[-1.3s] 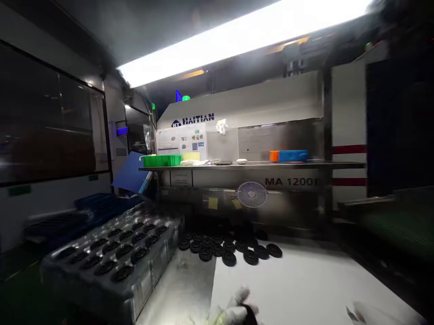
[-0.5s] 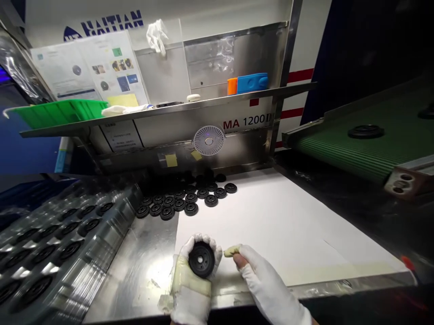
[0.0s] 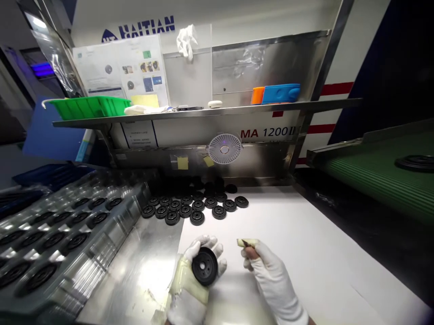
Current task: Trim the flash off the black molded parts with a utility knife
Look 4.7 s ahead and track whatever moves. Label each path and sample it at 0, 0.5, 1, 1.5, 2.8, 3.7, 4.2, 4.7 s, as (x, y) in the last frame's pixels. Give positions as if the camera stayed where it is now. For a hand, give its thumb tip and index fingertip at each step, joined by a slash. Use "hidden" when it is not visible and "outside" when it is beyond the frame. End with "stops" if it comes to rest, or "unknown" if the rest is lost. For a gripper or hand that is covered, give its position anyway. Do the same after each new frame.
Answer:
utility knife: (246, 245) (233, 260) (226, 268) (219, 273) (217, 274) (217, 278) (218, 280) (221, 278)
black molded disc: (204, 266) (216, 262) (208, 266) (207, 261) (206, 259) (208, 261) (208, 264) (208, 270)
left hand: (201, 241)/(204, 239) (213, 240)/(216, 241) (207, 244)/(208, 243) (204, 239)/(205, 239) (200, 239)/(200, 232) (202, 239)/(201, 236) (201, 244)/(201, 239) (204, 247)/(205, 247)
right hand: (249, 250)/(242, 249) (236, 264)/(237, 278) (227, 272)/(227, 289) (222, 274)/(221, 290) (220, 275)/(219, 292) (223, 280)/(220, 296) (223, 283)/(221, 298) (226, 283)/(222, 298)

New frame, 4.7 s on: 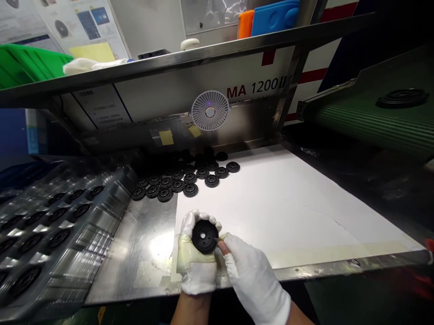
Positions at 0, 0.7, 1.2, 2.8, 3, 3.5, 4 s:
utility knife: (219, 240) (214, 247) (237, 236) outside (426, 62) (386, 82) (224, 222)
black molded disc: (205, 237) (203, 233) (207, 233) hidden hidden hidden (137, 214)
black molded disc: (402, 98) (402, 98) (402, 98) (402, 98) (403, 89) (303, 180) (229, 248)
left hand: (198, 217)/(199, 217) (196, 215)/(194, 214) (202, 211)/(203, 209) unknown
right hand: (224, 243)/(222, 256) (220, 249)/(219, 263) (238, 235)/(239, 253) (430, 70)/outside (417, 62)/outside (384, 89)/(391, 89) (237, 236)/(231, 237)

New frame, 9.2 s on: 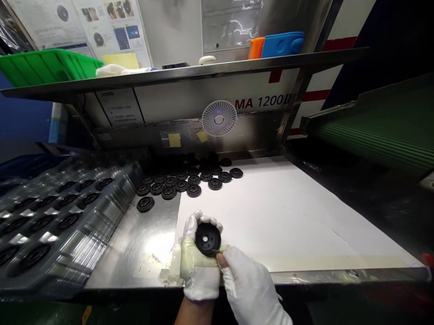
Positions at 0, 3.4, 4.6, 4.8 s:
utility knife: (219, 253) (297, 275) (298, 278) (299, 279)
black molded disc: (208, 239) (225, 258) (230, 273) (230, 271)
left hand: (198, 217)/(198, 215) (215, 227)/(223, 232) (219, 240)/(226, 242) (218, 238)/(226, 241)
right hand: (223, 256)/(223, 269) (246, 259)/(245, 256) unknown

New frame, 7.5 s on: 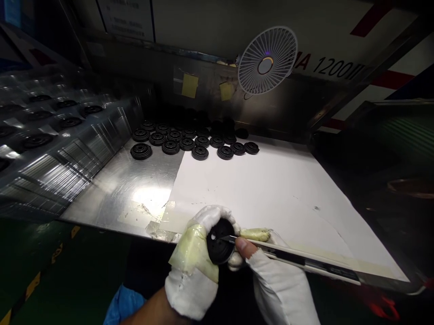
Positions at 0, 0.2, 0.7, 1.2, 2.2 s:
utility knife: (292, 258) (290, 257) (288, 258) (286, 260) (297, 251)
black molded disc: hidden (216, 237) (207, 239) hidden hidden
left hand: (219, 212)/(233, 222) (217, 211)/(232, 223) (213, 210)/(227, 224) (216, 212)/(228, 224) (234, 236)/(228, 226)
right hand: (238, 238)/(239, 242) (236, 236)/(237, 243) (233, 236)/(235, 243) (234, 239)/(237, 233) (256, 236)/(252, 247)

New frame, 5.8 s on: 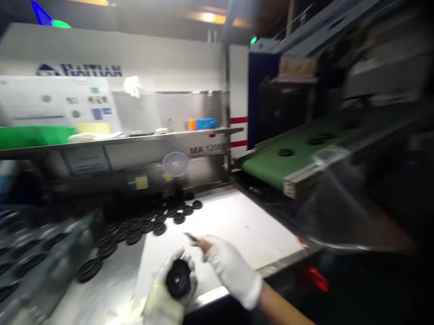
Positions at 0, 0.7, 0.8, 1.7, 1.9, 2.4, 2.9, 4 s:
utility knife: (194, 240) (185, 250) (183, 254) (179, 260) (177, 261) (177, 260) stops
right hand: (197, 249)/(196, 261) (186, 252)/(189, 263) (184, 255)/(187, 267) (181, 261)/(182, 275) (181, 261)/(181, 274) (179, 260)/(180, 274) (179, 259)/(179, 274) (182, 262)/(182, 275)

